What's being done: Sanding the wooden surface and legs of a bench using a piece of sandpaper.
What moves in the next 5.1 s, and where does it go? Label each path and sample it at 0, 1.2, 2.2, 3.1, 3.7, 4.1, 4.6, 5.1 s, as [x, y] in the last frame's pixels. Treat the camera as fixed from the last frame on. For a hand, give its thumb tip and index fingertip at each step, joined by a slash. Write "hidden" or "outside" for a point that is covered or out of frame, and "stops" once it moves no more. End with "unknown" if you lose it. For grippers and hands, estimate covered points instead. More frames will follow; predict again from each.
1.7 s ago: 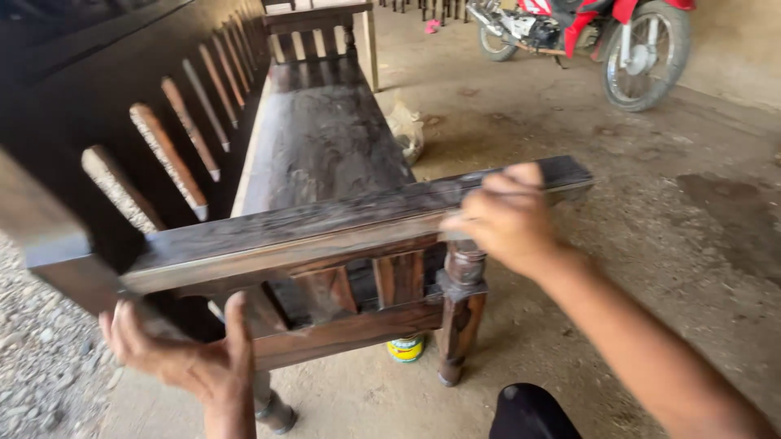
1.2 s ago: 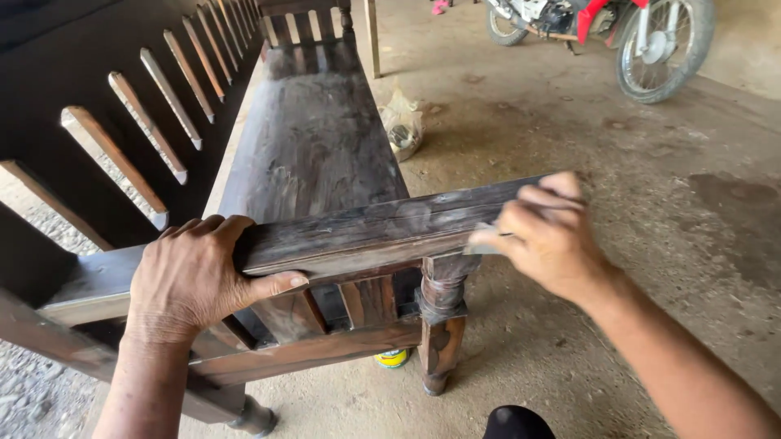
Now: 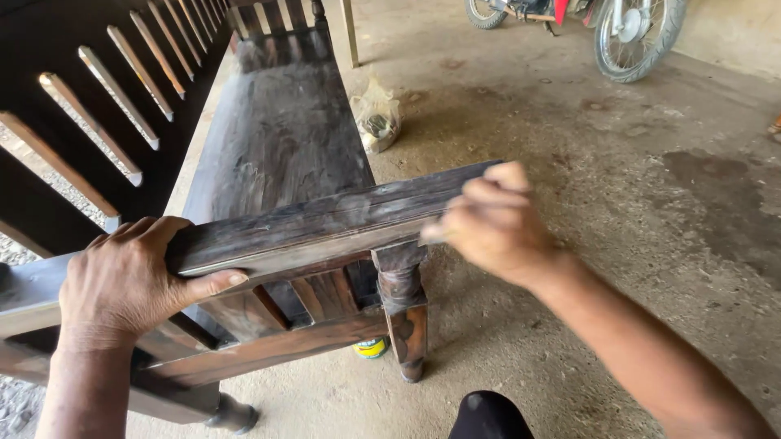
folded gray piece of sandpaper: [432, 234] [481, 216] [433, 125] [176, 231] outside outside outside [117, 265]
left hand: [244, 286]/[179, 240] [237, 283]/[173, 231] [123, 338]/outside [92, 351]/[27, 349] [97, 348]/[27, 348] [101, 347]/[29, 348] [77, 350]/[93, 337] [90, 349]/[106, 344]
right hand: [421, 233]/[454, 233] [462, 205]/[496, 205] [429, 122]/[456, 119] [187, 242]/[187, 225] outside/[26, 306] [12, 354]/outside [17, 345]/outside [101, 321]/[65, 308]

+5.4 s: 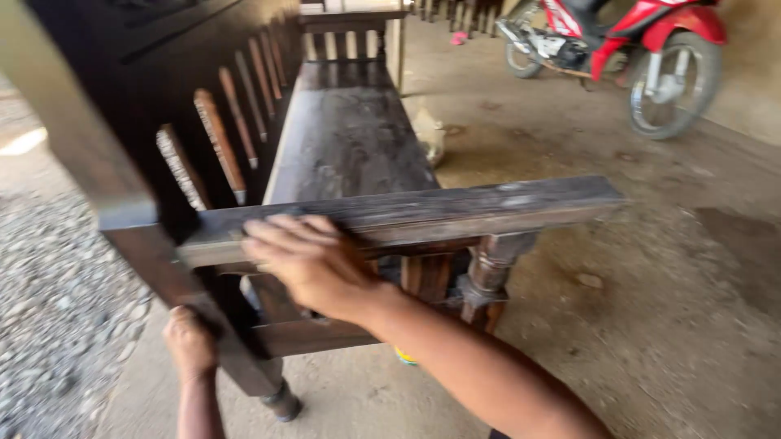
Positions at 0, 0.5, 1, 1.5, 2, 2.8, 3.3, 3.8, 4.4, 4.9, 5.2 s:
folded gray piece of sandpaper: [346, 208] [433, 186] [585, 181] [566, 215] [564, 165] [572, 190] [623, 175] [578, 186] [453, 199] [448, 201] [488, 195]
left hand: [180, 309]/[195, 321] [289, 228]/[276, 204] [358, 197]/[341, 201] [514, 177]/[482, 188] [516, 180]/[484, 193] [520, 182]/[484, 193] [390, 199]/[366, 214] [361, 203]/[334, 218] [360, 199]/[335, 217] [357, 202]/[332, 218] [352, 199]/[333, 211]
right hand: [269, 258]/[246, 243] [422, 200]/[427, 220] [586, 183]/[571, 186] [595, 202]/[580, 191] [585, 171]/[567, 165] [584, 185]/[570, 173] [617, 192]/[604, 200] [584, 195]/[577, 187] [451, 211]/[445, 207] [448, 209]/[440, 204] [491, 205]/[475, 199]

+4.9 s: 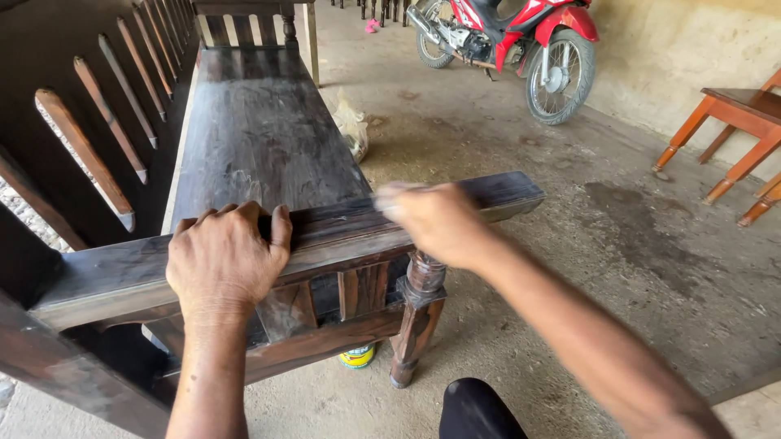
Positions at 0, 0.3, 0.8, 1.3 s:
folded gray piece of sandpaper: [388, 200] [430, 192] [255, 210] [175, 244]
left hand: [283, 210]/[254, 231] [276, 207]/[255, 223] [197, 268]/[181, 236] [68, 351]/[77, 330]
right hand: [389, 209]/[380, 204] [434, 203]/[417, 197] [237, 251]/[218, 234] [166, 306]/[119, 297]

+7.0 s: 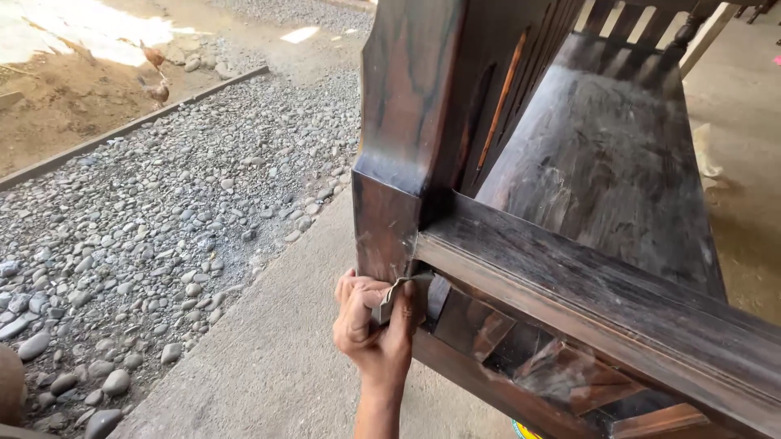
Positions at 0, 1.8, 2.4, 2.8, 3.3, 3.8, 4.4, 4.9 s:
folded gray piece of sandpaper: [390, 300] [380, 314] [454, 402] [476, 302] hidden hidden hidden hidden
left hand: [407, 282]/[396, 303] [403, 302]/[394, 316] [451, 417]/[451, 421] [415, 331]/[362, 277] [420, 333]/[378, 288] [424, 333]/[393, 290] [420, 326]/[398, 282] [390, 282]/[395, 277]

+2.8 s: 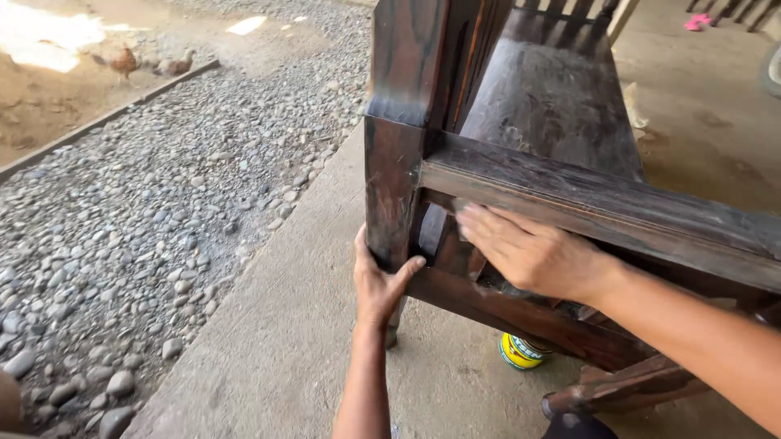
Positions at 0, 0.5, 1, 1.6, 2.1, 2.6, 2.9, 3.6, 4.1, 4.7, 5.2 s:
folded gray piece of sandpaper: [464, 206] hidden hidden hidden hidden [628, 245] hidden hidden hidden hidden [473, 210]
left hand: [416, 251]/[365, 216] [419, 256]/[377, 228] [423, 255]/[391, 227] [419, 250]/[393, 222] [390, 214]/[389, 219] [373, 213]/[374, 214] [370, 213]/[371, 223] [364, 205]/[365, 221] [366, 208]/[366, 218] [369, 208]/[372, 217] [378, 205]/[380, 202]
right hand: [500, 250]/[471, 222] [469, 235]/[442, 208] [452, 228]/[431, 201] [460, 228]/[441, 202] [538, 252]/[524, 236] [586, 264]/[571, 250] [604, 273]/[594, 259] [547, 243]/[535, 226] [447, 219]/[429, 196] [444, 231]/[428, 210] [463, 252]/[445, 230]

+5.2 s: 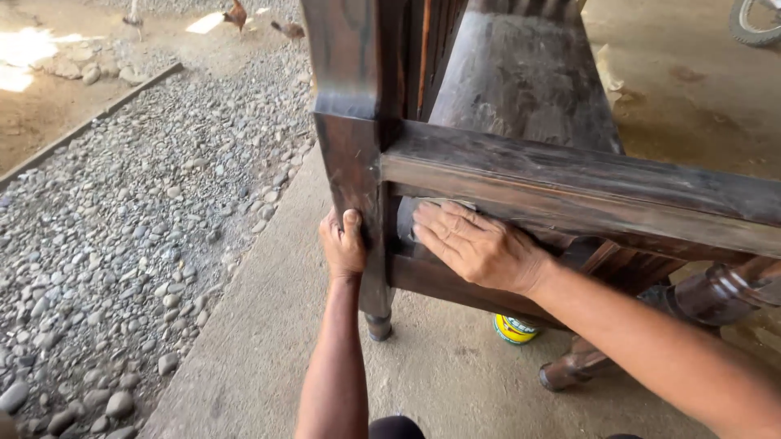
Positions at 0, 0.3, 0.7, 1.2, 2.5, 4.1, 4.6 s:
folded gray piece of sandpaper: [449, 205] [429, 262] [430, 245] [452, 243] [424, 280] [389, 253] [384, 251]
left hand: [352, 208]/[357, 203] [352, 209]/[356, 202] [353, 209]/[356, 202] [351, 210]/[356, 203] [354, 217]/[351, 208] [398, 274]/[390, 236] [391, 254]/[385, 251]
right hand: [443, 250]/[421, 229] [431, 286]/[414, 273] [432, 270]/[414, 252] [445, 272]/[428, 257] [421, 300]/[409, 296] [671, 356]/[676, 347] unknown

